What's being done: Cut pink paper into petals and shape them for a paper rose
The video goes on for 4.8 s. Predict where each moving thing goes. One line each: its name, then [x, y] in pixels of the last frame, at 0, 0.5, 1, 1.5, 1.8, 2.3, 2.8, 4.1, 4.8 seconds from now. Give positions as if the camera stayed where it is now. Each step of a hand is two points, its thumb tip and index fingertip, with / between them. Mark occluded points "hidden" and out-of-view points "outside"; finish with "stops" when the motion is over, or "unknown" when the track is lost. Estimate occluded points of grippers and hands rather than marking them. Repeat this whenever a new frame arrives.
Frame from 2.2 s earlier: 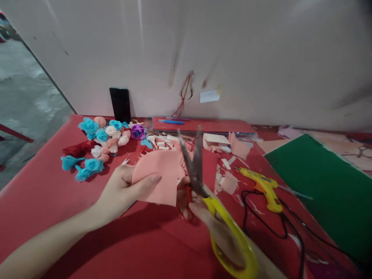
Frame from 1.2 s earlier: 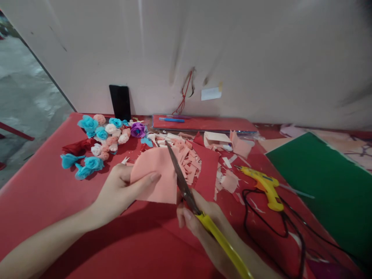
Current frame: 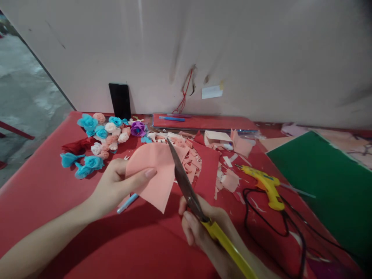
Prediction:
yellow and red handled scissors: [203, 219] [204, 221] [197, 218] [200, 217] [202, 219] [203, 221] [196, 216] [208, 209] [235, 185]
pink paper petal piece: [153, 175] [148, 172] [150, 176] [151, 181] [150, 182] [144, 177] [144, 179] [145, 170] [176, 195]
left hand: [153, 171]/[130, 192] [149, 168]/[123, 190] [149, 172]/[121, 198] [152, 176]/[125, 196] [151, 176]/[122, 202] [146, 173]/[119, 187] [148, 175]/[120, 191] [145, 170]/[130, 179] [173, 191]/[154, 203]
right hand: [182, 206]/[178, 217] [178, 210]/[178, 220] [177, 215]/[171, 211] [183, 208]/[175, 212] [181, 207]/[178, 214] [180, 205]/[183, 221] [182, 212]/[173, 210] [186, 196]/[187, 211] [196, 185]/[202, 196]

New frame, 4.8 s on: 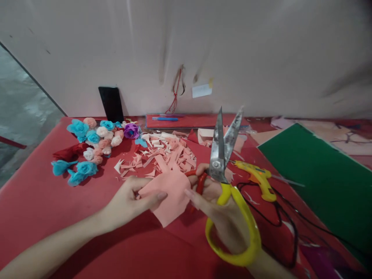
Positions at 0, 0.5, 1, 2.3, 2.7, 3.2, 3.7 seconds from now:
yellow and red handled scissors: [222, 181] [228, 177] [230, 181] [196, 199] [190, 209] [189, 211] hidden
pink paper petal piece: [167, 196] [167, 189] [166, 193] [144, 177] [145, 177] [147, 178] [143, 176]
left hand: [165, 192]/[147, 205] [161, 186]/[153, 202] [168, 203]/[163, 191] [152, 181]/[150, 193] [151, 181]/[148, 200] [154, 182]/[150, 203] [150, 181]/[148, 201]
right hand: [186, 185]/[192, 195] [190, 182]/[193, 172] [191, 183]/[193, 189] [181, 197]/[173, 189] [180, 205]/[168, 202] [177, 206]/[172, 214] unknown

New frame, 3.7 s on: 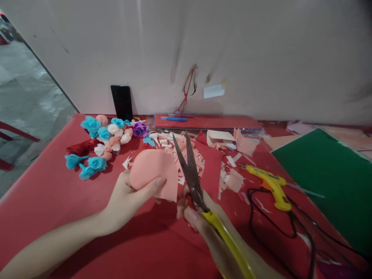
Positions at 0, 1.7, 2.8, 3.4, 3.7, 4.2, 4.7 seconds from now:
yellow and red handled scissors: hidden [206, 200] [204, 211] [212, 192] [223, 194] [227, 191] [228, 191]
pink paper petal piece: [155, 174] [163, 182] [158, 180] [164, 184] [169, 187] [172, 184] [173, 185]
left hand: [162, 179]/[159, 199] [168, 188]/[161, 206] [165, 187]/[155, 199] [170, 190]/[166, 203] [174, 193]/[165, 208] [175, 189]/[173, 213] [176, 193]/[175, 213]

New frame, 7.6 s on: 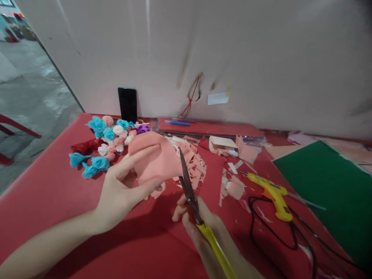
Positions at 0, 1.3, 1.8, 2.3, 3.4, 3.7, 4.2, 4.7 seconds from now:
yellow and red handled scissors: [199, 222] [201, 220] hidden hidden [232, 193] [236, 192] [244, 199] hidden
pink paper petal piece: [155, 159] [156, 160] [181, 197] [181, 204] [177, 214] [180, 219] [180, 214] [156, 177]
left hand: [162, 177]/[157, 145] [163, 180]/[160, 145] [182, 216]/[191, 187] [169, 162]/[184, 204] [175, 199]/[161, 207] [181, 203]/[159, 205] [188, 214]/[192, 211] [164, 176]/[164, 183]

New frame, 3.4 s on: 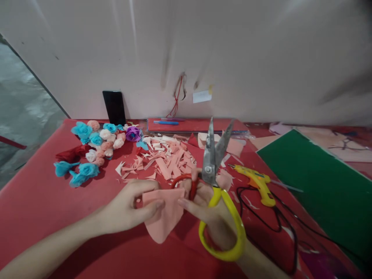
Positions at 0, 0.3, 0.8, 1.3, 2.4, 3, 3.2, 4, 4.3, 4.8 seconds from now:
yellow and red handled scissors: [213, 186] [216, 185] [223, 191] hidden [186, 226] [187, 228] [184, 227] [188, 224] [195, 205] [200, 181]
pink paper petal piece: [163, 213] [165, 218] [166, 212] [139, 179] [146, 185] [146, 185] [145, 185] [151, 192] [150, 189] [164, 215]
left hand: [161, 198]/[147, 208] [166, 201]/[145, 206] [173, 211]/[179, 208] [146, 177]/[148, 184] [152, 183]/[155, 197] [151, 184]/[153, 195] [151, 183]/[154, 193] [160, 188]/[167, 195] [157, 186]/[159, 196] [171, 213]/[176, 213]
right hand: [177, 198]/[185, 188] [180, 197]/[188, 200] [184, 198]/[192, 191] unknown

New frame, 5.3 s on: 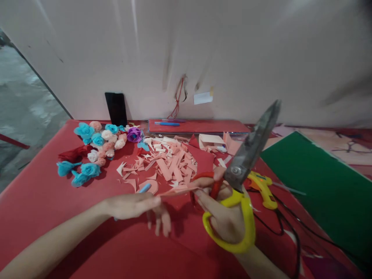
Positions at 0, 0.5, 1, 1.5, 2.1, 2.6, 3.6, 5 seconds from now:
yellow and red handled scissors: [234, 186] [228, 187] [211, 180] [211, 183] [210, 190] [210, 190] [197, 201] [194, 215]
pink paper petal piece: [179, 190] [173, 203] [167, 200] [161, 191] [161, 189] [163, 186] [153, 175] [153, 174]
left hand: [165, 195]/[167, 238] [172, 216]/[171, 185] [167, 206]/[166, 209] [158, 191]/[158, 192] [169, 196]/[173, 204] [160, 199]/[150, 164] [154, 188]/[158, 167] [154, 186]/[159, 166]
right hand: [194, 187]/[209, 181] [191, 193]/[201, 187] [183, 187]/[185, 183] [178, 194]/[185, 188] [173, 197]/[188, 207] [176, 195]/[183, 201] [172, 198]/[167, 194] [177, 208]/[175, 210]

